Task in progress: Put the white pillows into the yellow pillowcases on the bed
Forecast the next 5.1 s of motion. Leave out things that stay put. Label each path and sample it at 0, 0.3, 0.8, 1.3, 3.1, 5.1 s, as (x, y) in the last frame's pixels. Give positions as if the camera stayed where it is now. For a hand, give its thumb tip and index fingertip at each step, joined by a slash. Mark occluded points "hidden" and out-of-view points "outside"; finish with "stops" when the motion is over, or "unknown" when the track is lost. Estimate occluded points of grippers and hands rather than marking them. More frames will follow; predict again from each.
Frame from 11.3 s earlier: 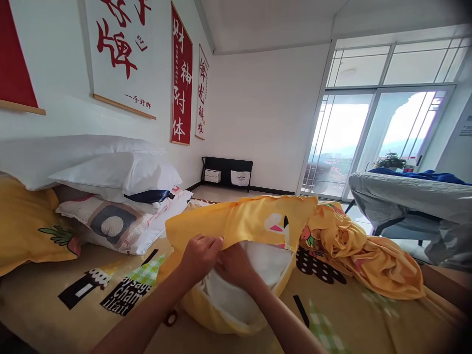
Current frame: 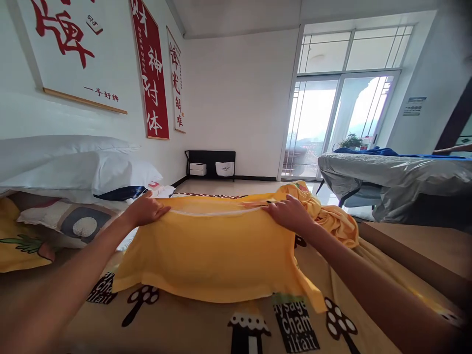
yellow pillowcase: (215, 251) (219, 274) (223, 288) (214, 281) (235, 269) (224, 277)
white pillow: (214, 211) (214, 220) (224, 240) (217, 233) (219, 236) (219, 232)
left hand: (175, 210)/(160, 218) (172, 211)/(160, 221) (188, 244)/(181, 254) (212, 213)/(211, 210) (264, 234)/(269, 226) (169, 214)/(172, 213)
right hand: (262, 208)/(270, 214) (259, 212)/(268, 217) (262, 249)/(269, 258) (234, 220)/(235, 218) (274, 217)/(271, 218) (294, 234)/(286, 224)

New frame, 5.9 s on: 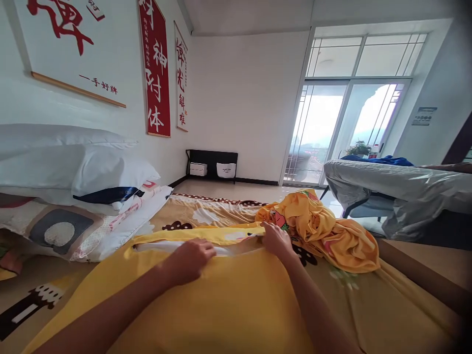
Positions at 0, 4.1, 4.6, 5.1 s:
yellow pillowcase: (210, 300) (192, 285) (194, 282) (197, 284)
white pillow: (162, 247) hidden hidden (208, 258)
right hand: (268, 236)/(260, 227) (278, 235)/(273, 230) (277, 234)/(275, 228) (279, 231)/(276, 226)

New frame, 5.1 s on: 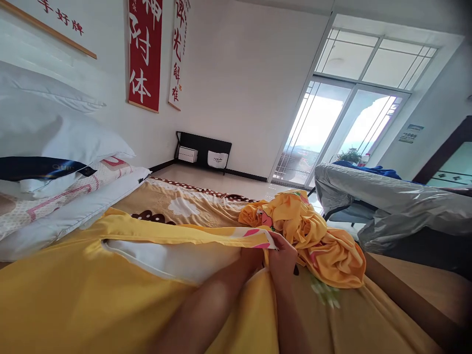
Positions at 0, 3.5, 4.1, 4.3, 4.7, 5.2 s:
yellow pillowcase: (151, 300) (184, 288) (158, 333) (155, 350) outside (116, 271)
white pillow: (176, 262) (195, 266) outside outside outside outside
left hand: (266, 246)/(267, 238) (187, 237)/(189, 243) (168, 298)/(169, 297) (172, 228)/(172, 232) (135, 195)/(130, 210) (84, 76)/(84, 109)
right hand: (265, 241)/(263, 233) (264, 243)/(265, 245) (330, 219)/(317, 214) (414, 230)/(372, 221) (439, 220)/(401, 222) (423, 174)/(384, 196)

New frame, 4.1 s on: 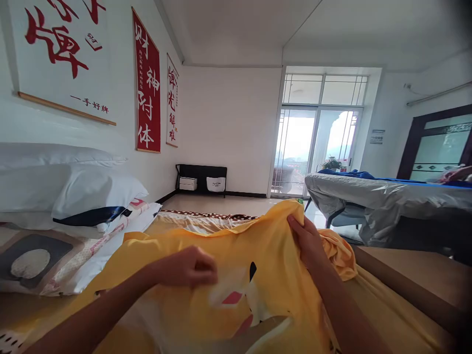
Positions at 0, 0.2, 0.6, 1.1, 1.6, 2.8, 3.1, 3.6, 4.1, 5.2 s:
yellow pillowcase: (206, 300) (209, 300) (208, 303) (189, 253) (192, 269) (193, 286) (197, 289) (195, 255) (197, 241) (191, 313)
white pillow: (166, 329) outside outside (167, 320) (169, 335) outside outside (145, 344) (134, 348) (193, 253)
left hand: (211, 271)/(210, 275) (203, 238)/(201, 243) (184, 219)/(179, 229) (175, 174)/(171, 184) (172, 212)/(165, 222) (286, 180)/(270, 187) (273, 189)/(267, 190) (244, 137)/(242, 147) (232, 107)/(234, 115) unknown
right hand: (286, 215)/(285, 215) (306, 212)/(303, 213) (310, 207)/(312, 211) (313, 188)/(309, 199) (298, 194)/(295, 206) (303, 246)/(307, 259) (296, 270)/(298, 271) (309, 268)/(306, 272) (277, 277)/(279, 275) (290, 326)/(287, 326)

